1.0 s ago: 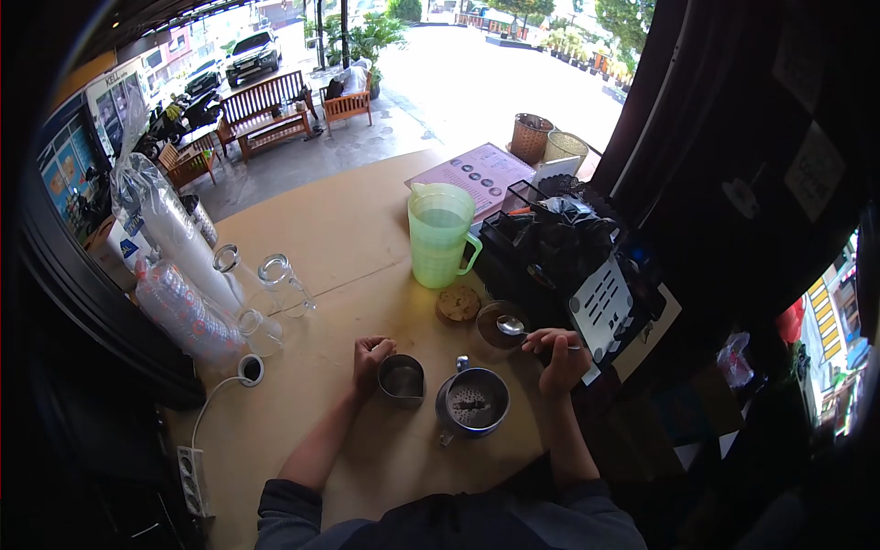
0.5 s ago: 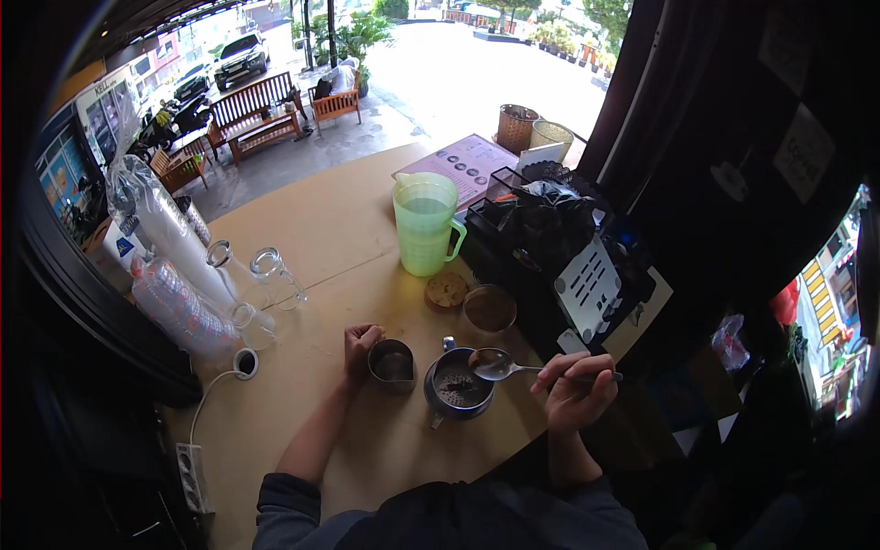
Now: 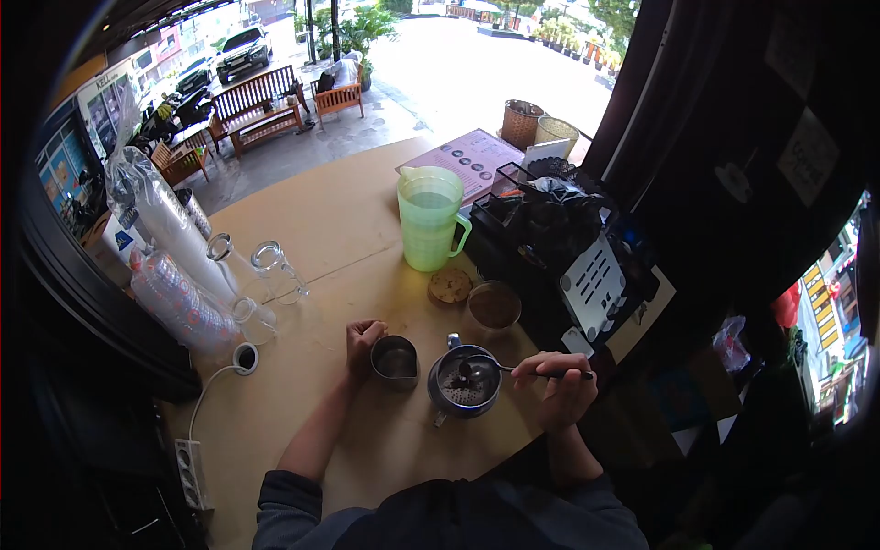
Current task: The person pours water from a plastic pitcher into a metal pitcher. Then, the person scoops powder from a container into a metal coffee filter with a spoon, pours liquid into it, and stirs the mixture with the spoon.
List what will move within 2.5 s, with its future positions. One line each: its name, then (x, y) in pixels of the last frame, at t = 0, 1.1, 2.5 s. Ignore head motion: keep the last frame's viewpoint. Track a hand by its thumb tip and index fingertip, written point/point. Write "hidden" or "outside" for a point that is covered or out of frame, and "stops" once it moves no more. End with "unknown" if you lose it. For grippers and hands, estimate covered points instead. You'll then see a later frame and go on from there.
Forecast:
metal spoon: (506, 370) (483, 371) (505, 366)
small metal pitcher: (393, 360) (393, 360) (390, 334)
left hand: (383, 324)/(376, 342) (384, 324)/(377, 342) (377, 289)/(363, 302)
right hand: (575, 372)/(541, 365) (536, 388)/(507, 378) (596, 367)/(536, 371)

